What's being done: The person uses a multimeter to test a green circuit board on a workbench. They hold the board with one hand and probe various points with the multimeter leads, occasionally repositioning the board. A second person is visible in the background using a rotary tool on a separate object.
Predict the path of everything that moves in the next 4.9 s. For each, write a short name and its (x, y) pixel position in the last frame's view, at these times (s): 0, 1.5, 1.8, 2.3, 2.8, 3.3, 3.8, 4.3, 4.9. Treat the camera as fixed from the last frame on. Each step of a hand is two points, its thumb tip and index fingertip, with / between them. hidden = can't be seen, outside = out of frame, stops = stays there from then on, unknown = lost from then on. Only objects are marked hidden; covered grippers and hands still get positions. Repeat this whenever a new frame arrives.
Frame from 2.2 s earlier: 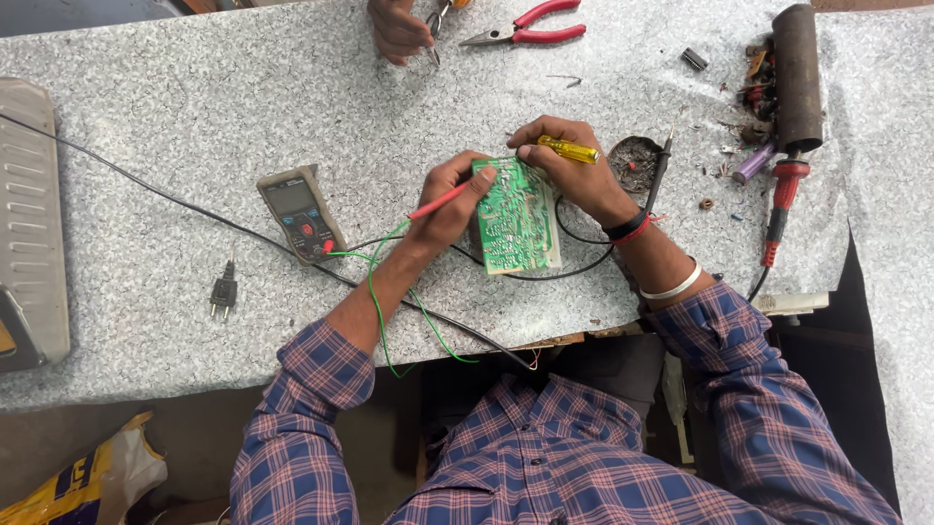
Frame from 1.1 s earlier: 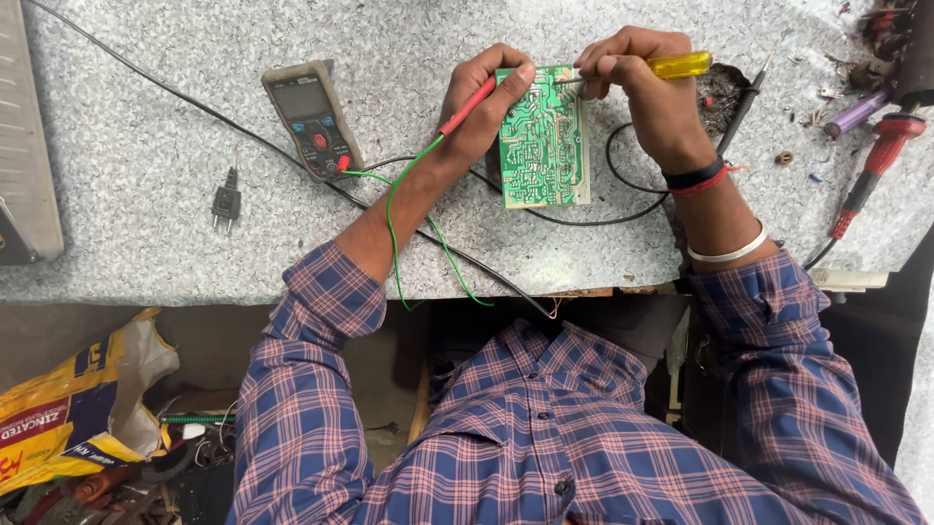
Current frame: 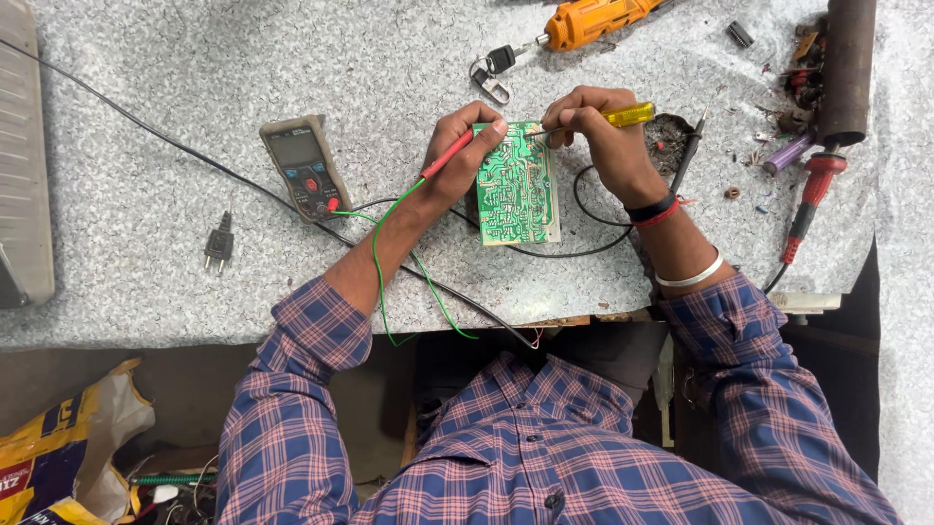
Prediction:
yellow-handled screwdriver: (607, 120) (563, 141) stops
left hand: (504, 125)/(502, 137) (476, 115)/(509, 109) (481, 118)/(513, 111) (480, 116)/(510, 113) (479, 114)/(512, 118) stops
right hand: (569, 114)/(551, 124) (525, 140)/(522, 130) stops

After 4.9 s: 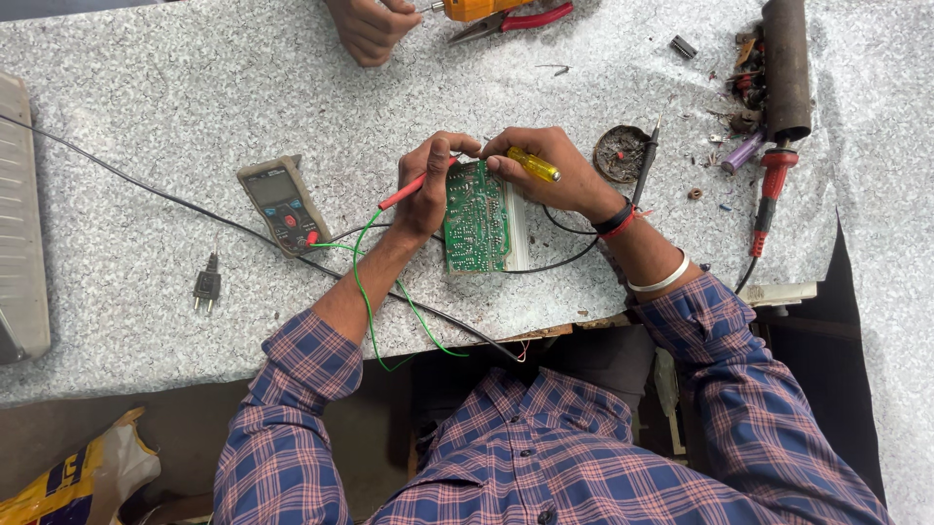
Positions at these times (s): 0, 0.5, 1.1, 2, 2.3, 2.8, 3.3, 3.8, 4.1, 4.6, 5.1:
green circuit board: (482, 217) (492, 216) (487, 231) (497, 249) (501, 256) stops
yellow-handled screwdriver: (527, 160) (539, 148) (574, 171) (581, 227) (583, 220) (567, 228) (570, 213) (569, 210) (562, 213) (571, 215) (571, 217)
red multimeter probe with green lead: (409, 188) (431, 178) (431, 185) (449, 210) (455, 220) stops
left hand: (437, 145)/(474, 149) (483, 174)/(488, 152) (485, 181)/(481, 184) unknown
right hand: (489, 164)/(487, 157) (495, 157)/(495, 152) (543, 157)/(522, 176) (537, 224)/(539, 219) (533, 227)/(537, 229) (520, 231)/(521, 228) (525, 226)/(521, 220) (522, 224)/(518, 218) (517, 230)/(513, 220) (531, 228)/(524, 221) (526, 231)/(520, 225)

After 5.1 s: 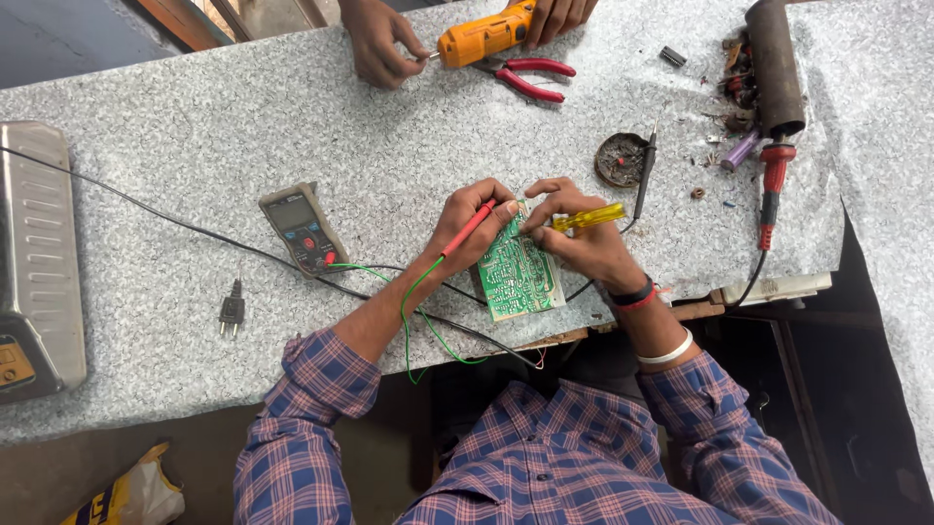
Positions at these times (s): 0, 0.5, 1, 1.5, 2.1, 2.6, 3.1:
red multimeter probe with green lead: (468, 229) (468, 230) (462, 231) (448, 232) stops
left hand: (513, 208)/(510, 212) (513, 209)/(511, 212) (504, 201)/(510, 199) (493, 189)/(516, 200) (495, 192)/(514, 204) (495, 188)/(513, 200) (485, 185)/(510, 197)
right hand: (537, 236)/(532, 230) (538, 234)/(533, 227) (536, 231)/(529, 224) (538, 229)/(533, 219) (538, 226)/(535, 218) (540, 219)/(536, 211) (536, 219)/(534, 208)

